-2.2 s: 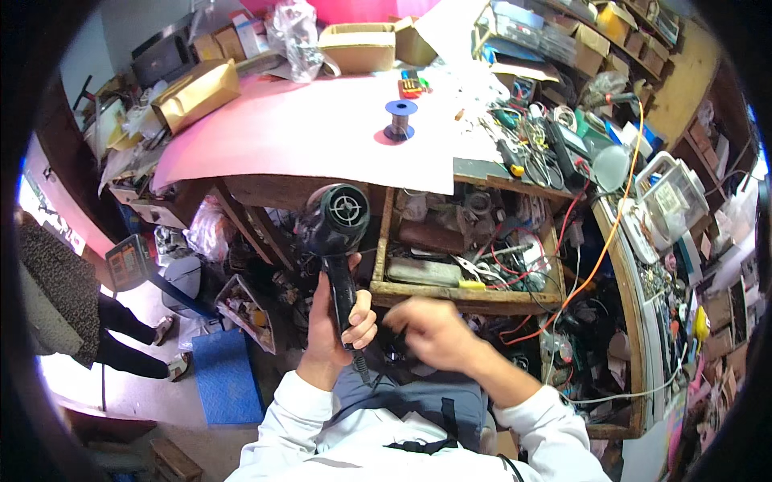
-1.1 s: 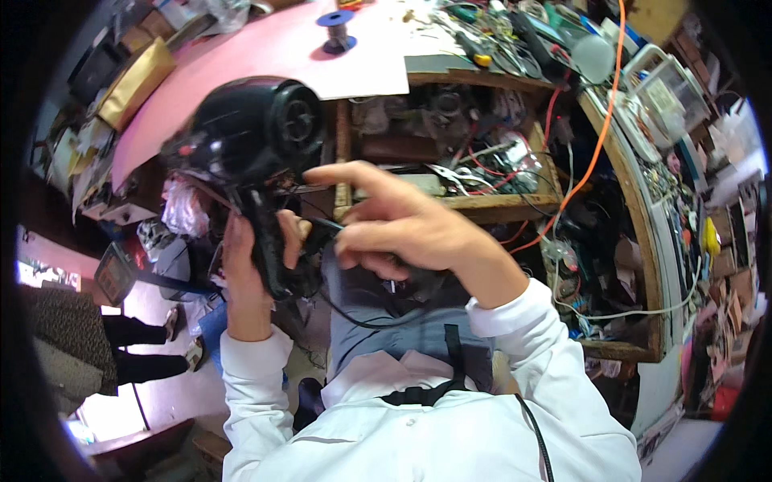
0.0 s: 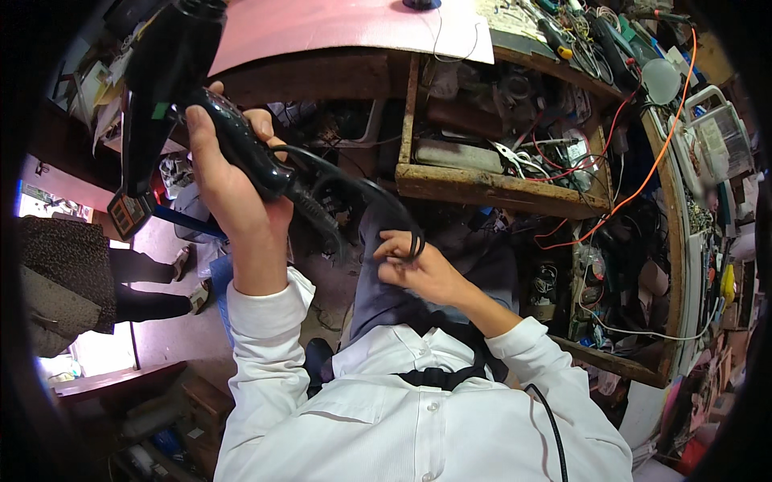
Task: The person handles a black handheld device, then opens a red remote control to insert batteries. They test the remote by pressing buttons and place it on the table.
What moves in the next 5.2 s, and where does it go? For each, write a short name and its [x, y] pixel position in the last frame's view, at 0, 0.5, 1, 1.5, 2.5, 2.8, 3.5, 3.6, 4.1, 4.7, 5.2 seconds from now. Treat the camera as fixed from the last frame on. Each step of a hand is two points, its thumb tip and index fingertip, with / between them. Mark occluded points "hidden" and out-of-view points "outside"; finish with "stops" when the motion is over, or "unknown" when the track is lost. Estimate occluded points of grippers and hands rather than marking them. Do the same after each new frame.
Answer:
black hair dryer: [181, 87] [200, 102] [212, 111] [208, 97] [186, 94] [179, 84] [180, 175] [179, 178] [186, 188] [191, 202] [216, 212]
left hand: [188, 111]/[229, 83] [216, 133]/[248, 108] [233, 137]/[256, 124] [220, 141]/[246, 147] [196, 144]/[219, 108] [192, 145]/[227, 128] [185, 228]/[212, 241] [185, 228]/[211, 240] [189, 236]/[214, 248] [197, 246]/[224, 254] [219, 250]/[250, 252]
right hand: [386, 268]/[379, 253] [395, 249]/[388, 202] [463, 207]/[454, 230] [455, 222]/[462, 212] [565, 282]/[579, 256] [571, 211]/[565, 205] [574, 161]/[572, 164] [579, 158]/[576, 161] [590, 154]/[586, 155] [590, 149]/[584, 148] [585, 130]/[575, 128]

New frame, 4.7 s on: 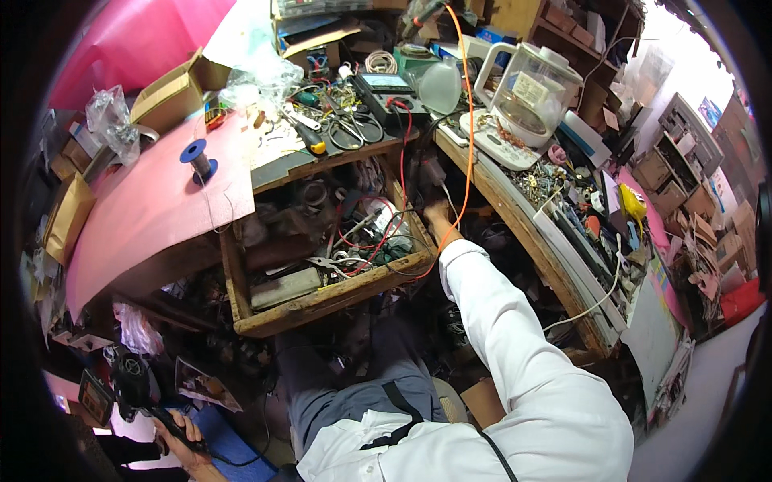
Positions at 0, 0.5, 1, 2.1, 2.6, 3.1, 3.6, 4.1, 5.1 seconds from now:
black hair dryer: [133, 386] [149, 390] [143, 328] [184, 293] [178, 296] [177, 305] [170, 297] [175, 296] [169, 294]
left hand: [152, 418]/[173, 419] [163, 417]/[184, 413] [195, 360]/[177, 333] [244, 369]/[194, 317] [234, 373]/[185, 319] [177, 375]/[169, 338] [185, 370]/[177, 335] [197, 363]/[193, 334] [192, 363]/[183, 336]
right hand: [427, 191]/[424, 193] [414, 177]/[406, 180] [482, 234]/[481, 228] [207, 356]/[200, 331] [209, 365]/[199, 349] [200, 366]/[196, 360] [194, 365]/[194, 359] [188, 358]/[189, 342] [202, 365]/[199, 351]

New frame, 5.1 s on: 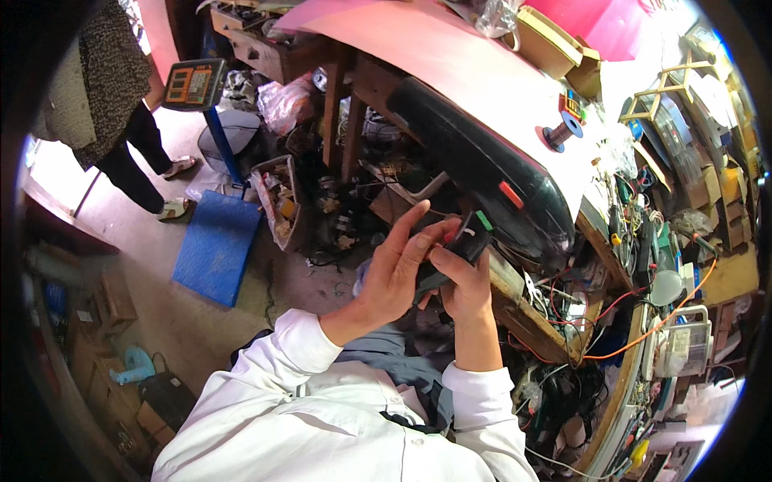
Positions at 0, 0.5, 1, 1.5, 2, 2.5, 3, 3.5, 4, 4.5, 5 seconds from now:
black hair dryer: [489, 181] [474, 185] [321, 91] [281, 88] [274, 109] [323, 102] [415, 101] hidden [89, 60] [111, 46] hidden
left hand: [422, 237]/[427, 203] [407, 236]/[420, 210] [319, 184]/[303, 145] [278, 162]/[292, 170] [275, 199]/[273, 164] [338, 189]/[319, 142] [423, 232]/[395, 135] [149, 26]/[132, 16] [100, 64]/[101, 65] [132, 61]/[134, 63] [122, 47]/[111, 45]
right hand: [433, 253]/[435, 237] [423, 260]/[420, 240] [568, 369]/[556, 367] [570, 329]/[563, 329] [580, 313]/[573, 312] [523, 372]/[522, 367] [589, 248]/[549, 251] [523, 202]/[513, 194] [551, 223]/[542, 219] [575, 234]/[568, 236] [565, 228]/[557, 225]

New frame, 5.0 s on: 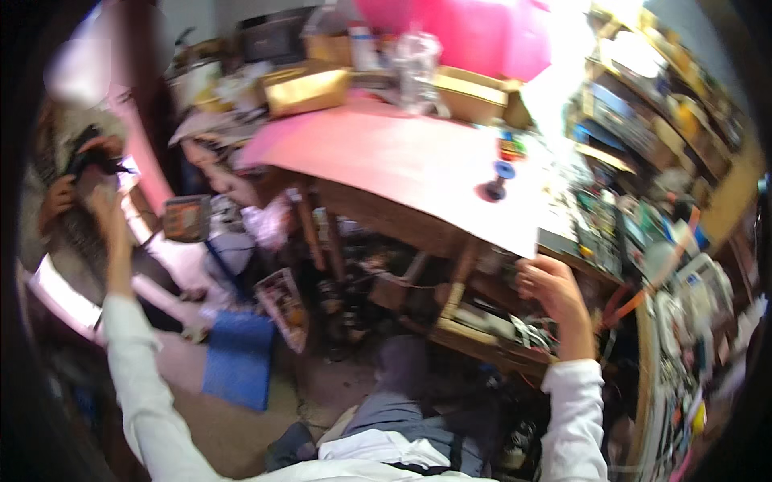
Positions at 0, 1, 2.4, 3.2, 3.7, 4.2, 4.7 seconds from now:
blue spool of solder wire: [499, 181] [507, 184] [465, 283] [471, 323] [466, 401] [558, 402] [613, 389]
left hand: [128, 186]/[117, 181] [493, 328]/[485, 327] [446, 283]/[459, 274] [461, 332]/[457, 307] [471, 363]/[443, 398] [522, 370]/[515, 370] [534, 375]/[541, 360]
right hand: [535, 268]/[527, 268] [514, 217]/[521, 168] [485, 344]/[498, 304] [477, 380]/[463, 390] [478, 415]/[488, 382] [543, 408]/[569, 402] [614, 381]/[620, 393]

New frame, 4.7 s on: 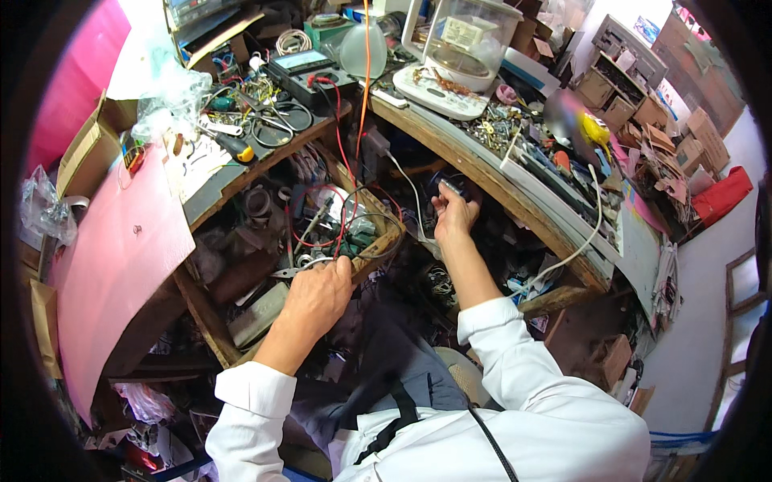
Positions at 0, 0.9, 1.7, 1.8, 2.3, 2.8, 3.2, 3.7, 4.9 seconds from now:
silver pliers: [297, 271] [297, 271] [297, 271] [297, 271] [297, 271] [297, 271] [297, 271] [296, 266] [209, 117]
left hand: [353, 288]/[339, 274] [348, 292]/[342, 289] [376, 252]/[366, 255] [374, 248]/[366, 251] [353, 347]/[347, 339] [327, 347]/[339, 341] [246, 385]/[287, 363] [252, 308]/[254, 305] [270, 310]/[267, 322]
right hand: [442, 183]/[464, 180] [386, 152]/[391, 147] [386, 126]/[389, 127] [394, 124]/[398, 127] [436, 159]/[436, 161] [303, 306]/[294, 281] [275, 425]/[251, 423] [304, 266]/[303, 250] [221, 110]/[222, 105]

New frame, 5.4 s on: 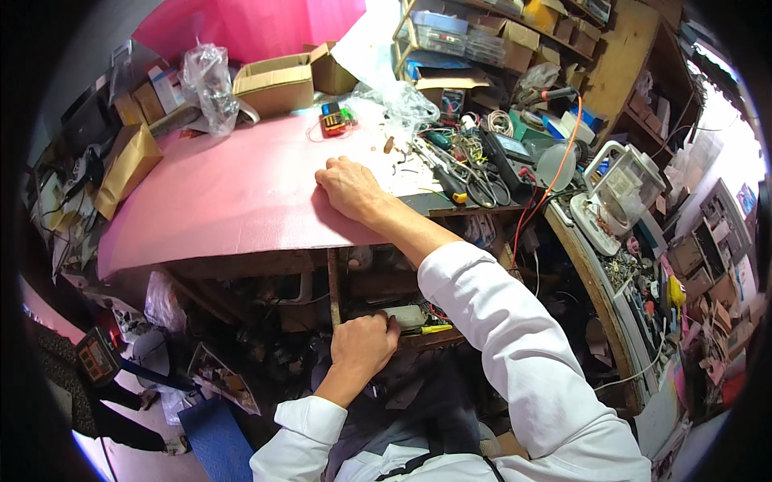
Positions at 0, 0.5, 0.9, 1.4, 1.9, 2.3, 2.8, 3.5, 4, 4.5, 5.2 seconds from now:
small dark red scrap: [320, 183] [474, 132] hidden hidden hidden hidden hidden hidden hidden hidden hidden
large gray-handled scissors: [481, 183] [481, 183] [478, 180] [473, 149] [471, 168] [471, 168] [471, 168] hidden hidden hidden hidden
red and black multimeter test leads: [468, 299] [468, 299] [468, 299] [468, 299] [458, 289] [468, 289] [575, 157] [507, 163] [498, 156] [491, 161] [491, 161]
left hand: [394, 323]/[379, 330] [396, 323]/[384, 330] [398, 322]/[385, 330] [397, 320]/[384, 330] [395, 321]/[383, 331] [396, 318]/[384, 327] [402, 322]/[385, 333] [399, 325]/[385, 336] [400, 323]/[387, 335] [415, 332]/[400, 337] [389, 359]/[386, 329]
right hand: [325, 188]/[325, 184] [473, 138]/[474, 133] [487, 184]/[480, 158] [479, 153]/[481, 140] [458, 270]/[451, 264] [475, 268]/[464, 260] [566, 137]/[565, 125] [494, 150]/[519, 146] [492, 143]/[504, 124] [433, 229]/[430, 211] [389, 315]/[397, 316]

